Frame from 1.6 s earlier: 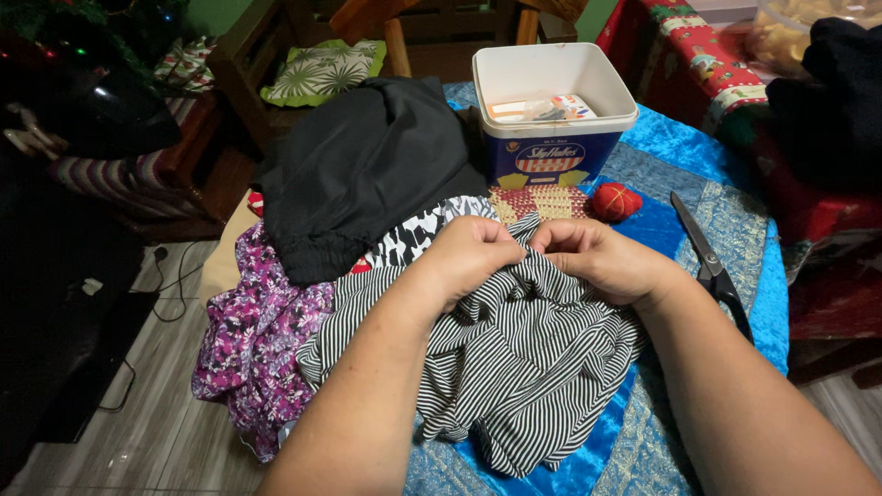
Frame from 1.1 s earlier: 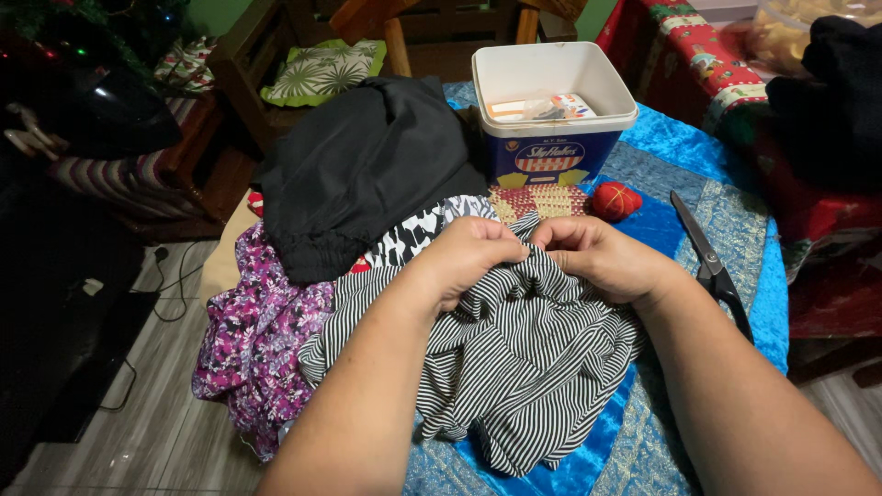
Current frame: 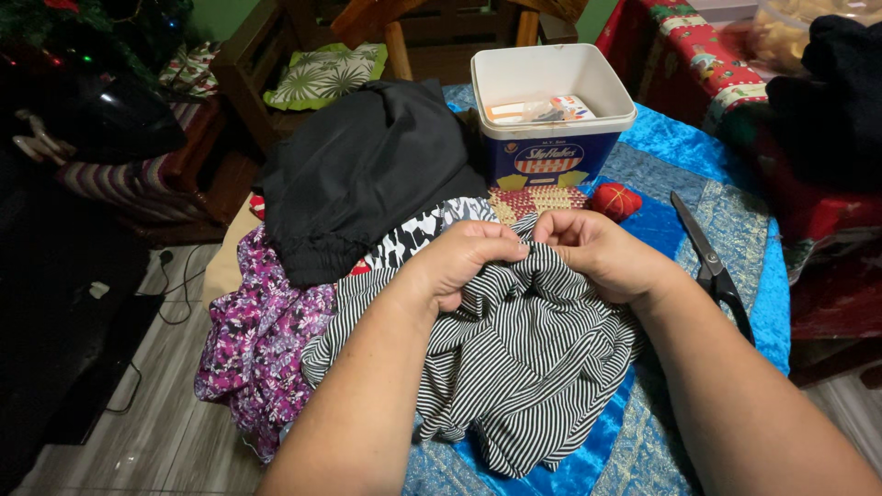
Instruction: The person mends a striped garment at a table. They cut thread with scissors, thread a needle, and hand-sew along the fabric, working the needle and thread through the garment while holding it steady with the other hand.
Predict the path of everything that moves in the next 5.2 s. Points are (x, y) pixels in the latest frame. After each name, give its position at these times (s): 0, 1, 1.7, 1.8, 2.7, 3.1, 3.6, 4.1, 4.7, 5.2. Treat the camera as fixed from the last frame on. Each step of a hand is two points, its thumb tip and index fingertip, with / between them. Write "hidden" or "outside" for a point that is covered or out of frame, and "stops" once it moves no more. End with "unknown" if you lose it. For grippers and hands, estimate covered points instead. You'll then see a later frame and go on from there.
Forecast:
sewing needle with thread: (533, 242) (649, 163) (529, 234) (528, 236) (528, 238) (532, 235) (529, 237) (547, 208) (529, 235) (524, 236)
left hand: (523, 249)/(523, 256) (504, 237)/(495, 243) (519, 238)/(517, 243) (519, 240)/(519, 243) (517, 241)/(523, 241) (481, 201)/(512, 225) (518, 236)/(523, 242) (517, 235)/(512, 244) (514, 232)/(507, 234) (512, 233)/(506, 235)
right hand: (541, 254)/(540, 250) (663, 147)/(655, 160) (538, 241)/(536, 232) (536, 242)/(536, 232) (534, 247)/(535, 234) (540, 244)/(535, 230) (535, 246)/(533, 234) (566, 215)/(543, 205) (539, 243)/(534, 240) (544, 244)/(531, 237)

